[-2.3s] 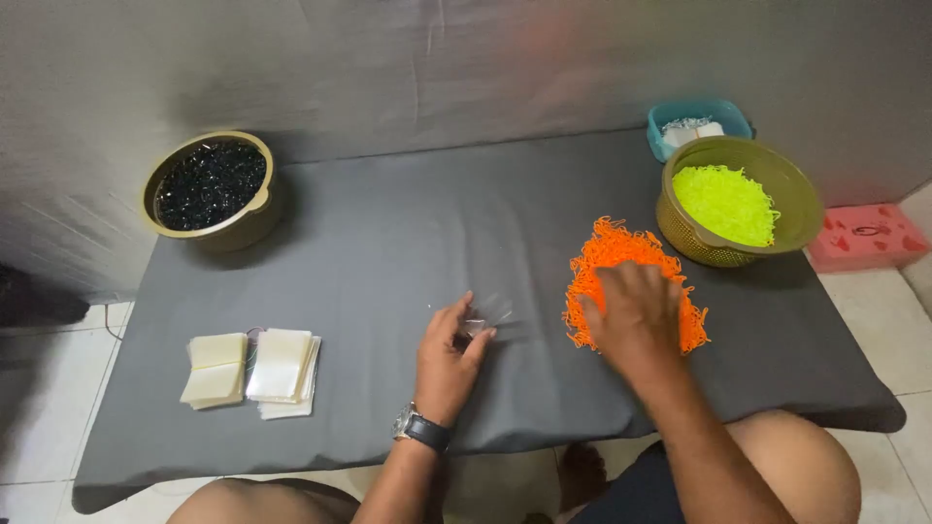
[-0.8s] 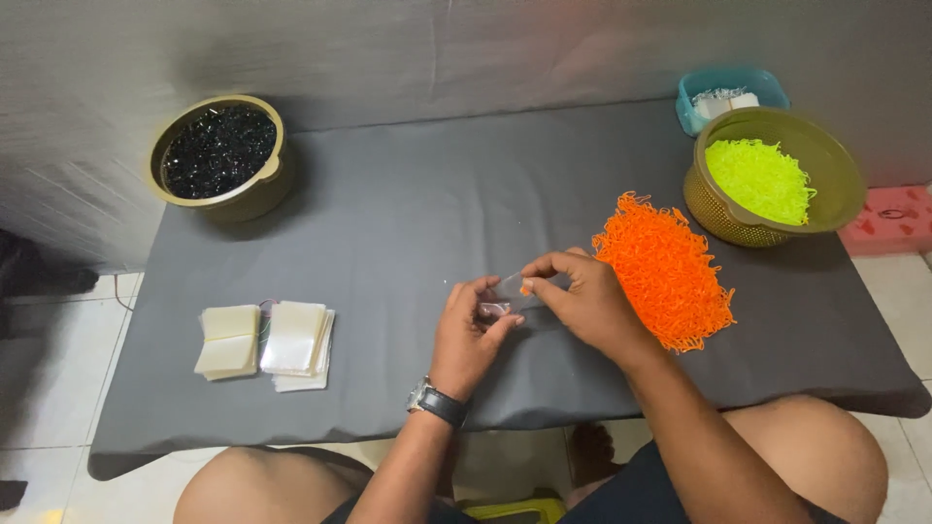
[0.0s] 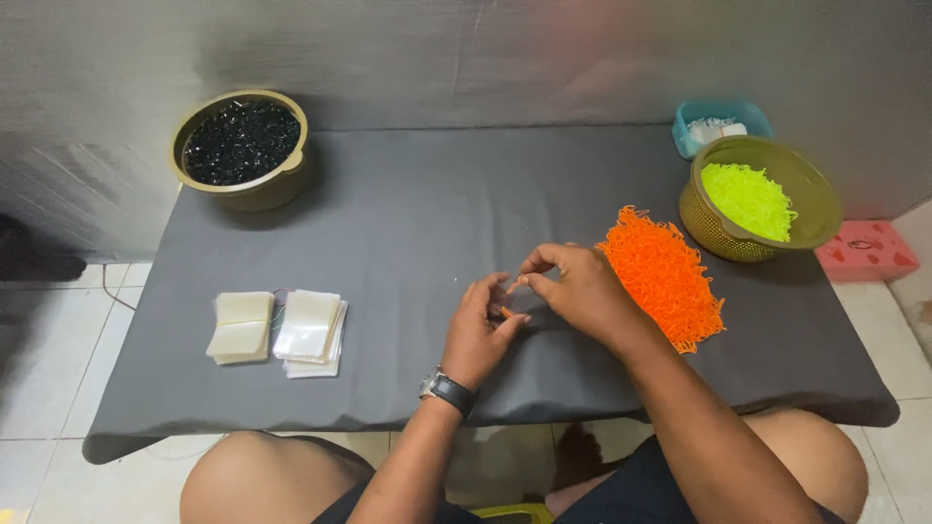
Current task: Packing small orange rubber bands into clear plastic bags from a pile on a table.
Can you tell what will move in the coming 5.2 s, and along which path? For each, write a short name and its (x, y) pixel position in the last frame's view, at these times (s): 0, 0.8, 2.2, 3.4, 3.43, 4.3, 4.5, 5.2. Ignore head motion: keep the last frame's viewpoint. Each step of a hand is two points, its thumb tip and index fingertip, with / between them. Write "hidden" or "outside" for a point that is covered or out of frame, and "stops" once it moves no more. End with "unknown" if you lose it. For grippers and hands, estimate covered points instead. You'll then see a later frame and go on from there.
small clear plastic bag: (505, 295) (507, 279) (501, 266) (512, 274) stops
small orange rubber band: hidden hidden hidden (584, 250) (584, 252) (533, 244) (529, 246) (516, 269)
left hand: (527, 321)/(507, 278) (521, 294)/(495, 254) (517, 284)/(489, 242) (520, 288)/(499, 246) (521, 288)/(500, 245) (526, 293)/(507, 248) stops
right hand: (529, 282)/(525, 277) (617, 279)/(617, 267) (594, 266)/(604, 247) (595, 258)/(590, 251) (592, 258)/(588, 252) (537, 246)/(530, 237) (536, 248)/(523, 237) (533, 239)/(519, 224)

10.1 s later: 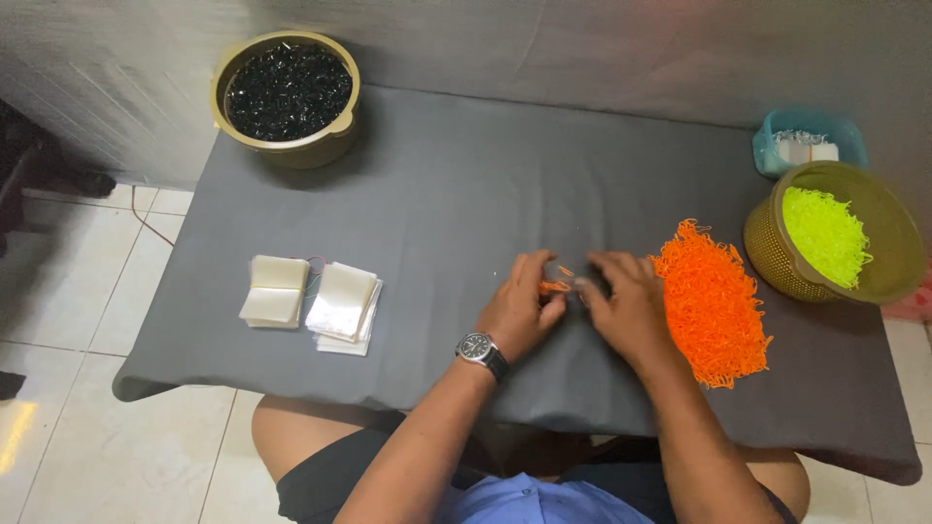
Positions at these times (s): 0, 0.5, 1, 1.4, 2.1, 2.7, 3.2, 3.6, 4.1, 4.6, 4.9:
right hand: (579, 284)/(587, 260) (583, 279)/(587, 280) (599, 263)/(588, 260) (578, 304)/(584, 303) (578, 266)/(568, 270) (636, 299)/(633, 286) (591, 277)/(599, 262) (577, 270)/(580, 252) (563, 296)/(560, 286) (590, 287)/(590, 283) (593, 290)/(592, 289)

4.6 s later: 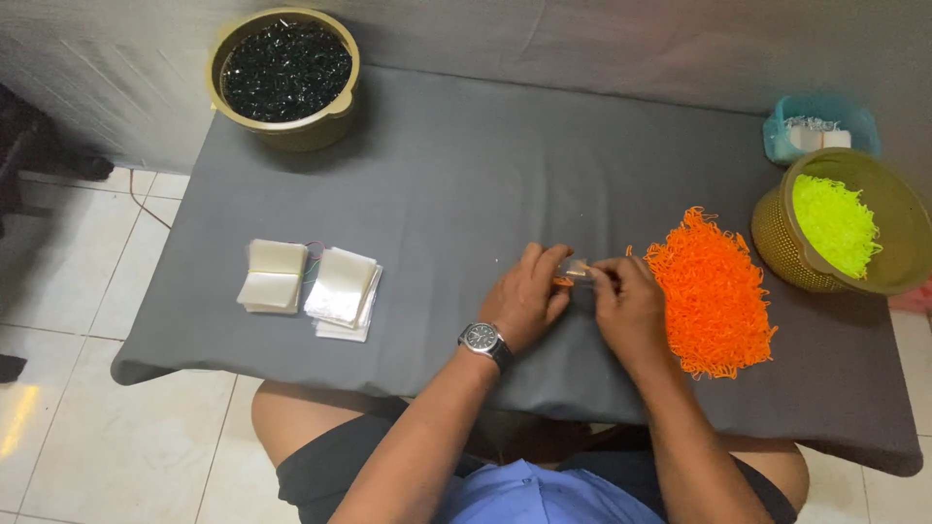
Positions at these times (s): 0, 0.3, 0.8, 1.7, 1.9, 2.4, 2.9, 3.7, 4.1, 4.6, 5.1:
left hand: (563, 294)/(569, 249) (565, 293)/(567, 249) (562, 291)/(563, 244) (570, 292)/(564, 236) (580, 297)/(570, 240) (562, 279)/(560, 279) (563, 290)/(561, 269) (580, 308)/(583, 275) (575, 300)/(568, 263) (572, 295)/(564, 264) (575, 305)/(575, 275)
right hand: (595, 275)/(596, 272) (599, 278)/(598, 277) (586, 276)/(583, 275) (585, 269)/(575, 270) (587, 268)/(580, 262) (566, 291)/(567, 260) (606, 268)/(605, 267) (608, 264)/(594, 267) (614, 305)/(620, 286) (665, 304)/(668, 282) (666, 288)/(668, 270)

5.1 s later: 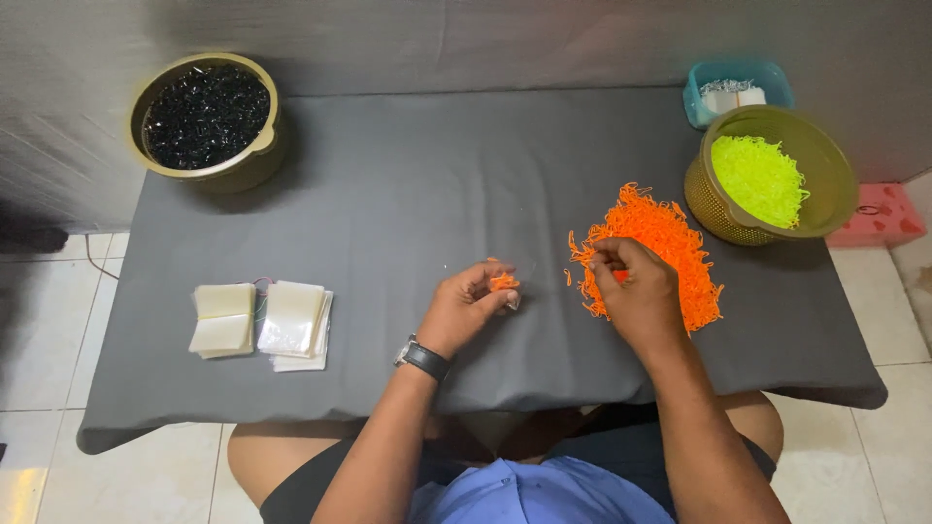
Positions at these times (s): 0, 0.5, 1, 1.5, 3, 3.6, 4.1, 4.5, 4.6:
small clear plastic bag: (505, 285) (510, 283) (511, 284) (511, 285) (508, 283) (505, 281) (501, 287) (499, 268) (496, 266)
small orange rubber band: hidden (581, 256) (524, 267) (523, 265) (520, 254) (513, 267) hidden hidden hidden
left hand: (517, 297)/(513, 268) (522, 299)/(518, 288) (522, 299)/(515, 296) (521, 299)/(514, 294) (516, 302)/(514, 276) (514, 298)/(512, 273) (517, 305)/(513, 277) (510, 281)/(500, 235) (505, 277)/(496, 234)
right hand: (598, 266)/(596, 248) (594, 268)/(595, 251) (534, 268)/(526, 258) (532, 265)/(524, 257) (536, 259)/(518, 235) (549, 240)/(542, 225) (513, 294)/(517, 286) (511, 279)/(508, 265) (506, 274)/(506, 250)

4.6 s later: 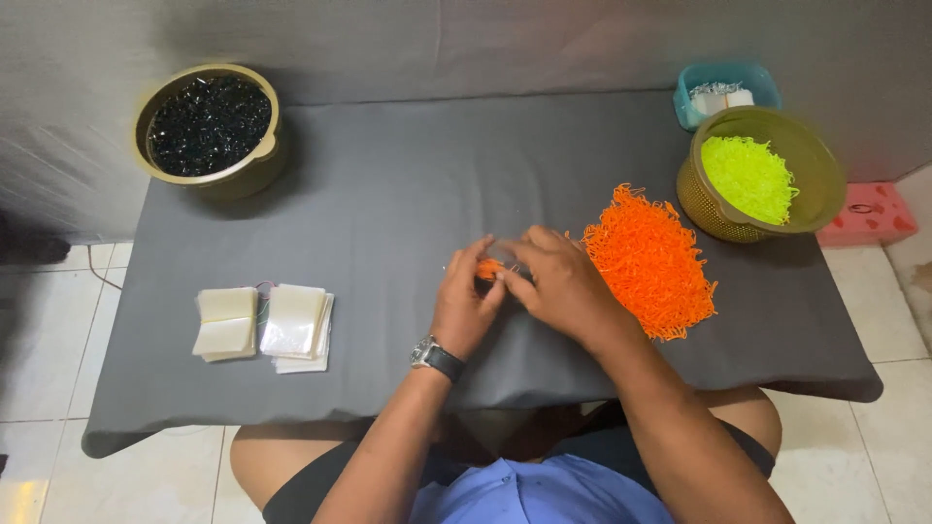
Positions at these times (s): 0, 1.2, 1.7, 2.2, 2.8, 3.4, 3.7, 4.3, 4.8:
small clear plastic bag: (492, 268) (479, 271) (483, 262) (493, 274) (501, 274) (502, 276) (500, 277) (499, 279) (470, 265)
small orange rubber band: hidden (517, 274) (517, 274) (517, 274) (531, 247) (505, 259) (503, 263) hidden hidden
left hand: (501, 279)/(492, 237) (499, 284)/(471, 238) (498, 282)/(473, 239) (505, 286)/(492, 255) (511, 287)/(504, 267) (512, 292)/(505, 272) (510, 292)/(505, 266) (506, 293)/(504, 271) (477, 266)/(475, 266)
right hand: (501, 275)/(501, 252) (506, 250)/(509, 253) (501, 239)/(497, 246) (514, 242)/(495, 234) (534, 253)/(534, 255) (511, 258)/(513, 265) (509, 262)/(508, 271) (508, 260)/(499, 260) (493, 288)/(489, 267)

